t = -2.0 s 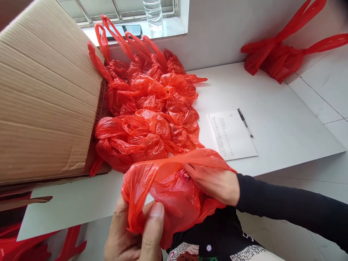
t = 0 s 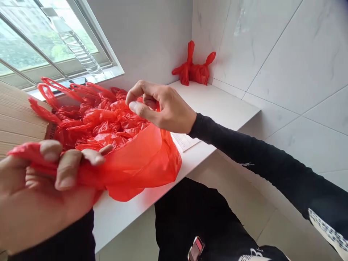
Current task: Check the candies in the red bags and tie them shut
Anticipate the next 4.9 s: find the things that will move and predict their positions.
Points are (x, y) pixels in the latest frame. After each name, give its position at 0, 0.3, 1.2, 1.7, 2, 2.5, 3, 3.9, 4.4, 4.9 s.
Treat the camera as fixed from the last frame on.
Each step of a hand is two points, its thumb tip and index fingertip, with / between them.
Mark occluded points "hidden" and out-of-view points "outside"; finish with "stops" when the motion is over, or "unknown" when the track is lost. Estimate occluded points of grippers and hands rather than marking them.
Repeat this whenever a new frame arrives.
red plastic bag of candies: (142, 165) (123, 149) (128, 178) (126, 186) (128, 180) (116, 191) (133, 190) (139, 184) (148, 190) (144, 188)
right hand: (132, 103)/(131, 105) (122, 93)/(119, 81) (113, 162)/(109, 172) (127, 169)/(121, 162) (130, 162)/(123, 158) (125, 181)/(122, 171) (126, 169)/(121, 173) (151, 148)/(155, 155) (153, 192)/(142, 178) (161, 162)/(151, 172)

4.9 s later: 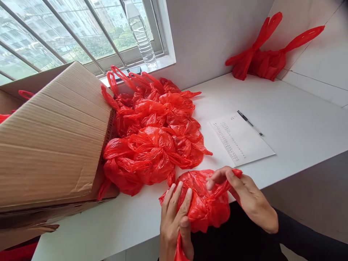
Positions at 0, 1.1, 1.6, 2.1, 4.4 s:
red plastic bag of candies: (200, 201) (201, 202) (203, 203) (201, 197) (180, 150)
left hand: (185, 218)/(191, 192) (194, 198)/(194, 178) (174, 200)/(182, 202) (190, 196)/(195, 207) (177, 190)/(179, 182)
right hand: (225, 176)/(211, 185) (204, 195)/(194, 175) (235, 179)/(226, 199) (213, 207)/(207, 199) (169, 143)/(165, 130)

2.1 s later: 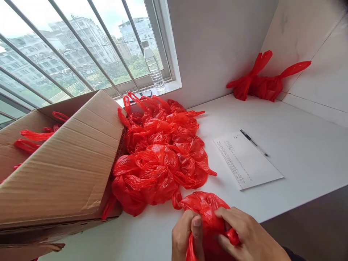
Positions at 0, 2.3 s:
red plastic bag of candies: (207, 221) (186, 167)
left hand: (195, 220)/(201, 233) (182, 210)/(184, 202)
right hand: (220, 234)/(214, 224) (175, 159)/(171, 146)

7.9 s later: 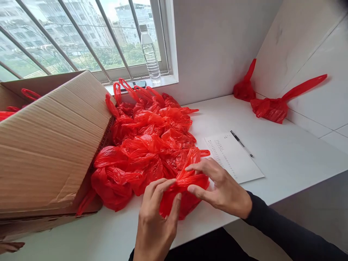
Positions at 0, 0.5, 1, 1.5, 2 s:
red plastic bag of candies: (184, 194) (182, 198) (178, 197) (172, 191) (172, 193)
left hand: (175, 197)/(172, 183) (165, 195)/(166, 194) (159, 195)/(156, 192) (141, 189)/(134, 188) (143, 199)/(139, 204)
right hand: (193, 186)/(189, 174) (198, 177)/(199, 177) (206, 167)/(207, 175) (215, 163)/(214, 168) (239, 185)/(240, 185)

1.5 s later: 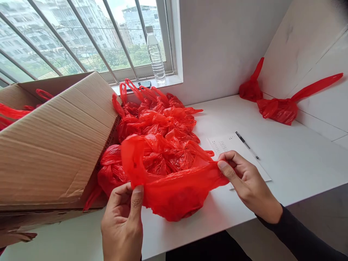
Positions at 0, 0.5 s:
left hand: (145, 186)/(139, 185) (147, 196)/(144, 201)
right hand: (219, 163)/(218, 168) (245, 187)/(246, 187)

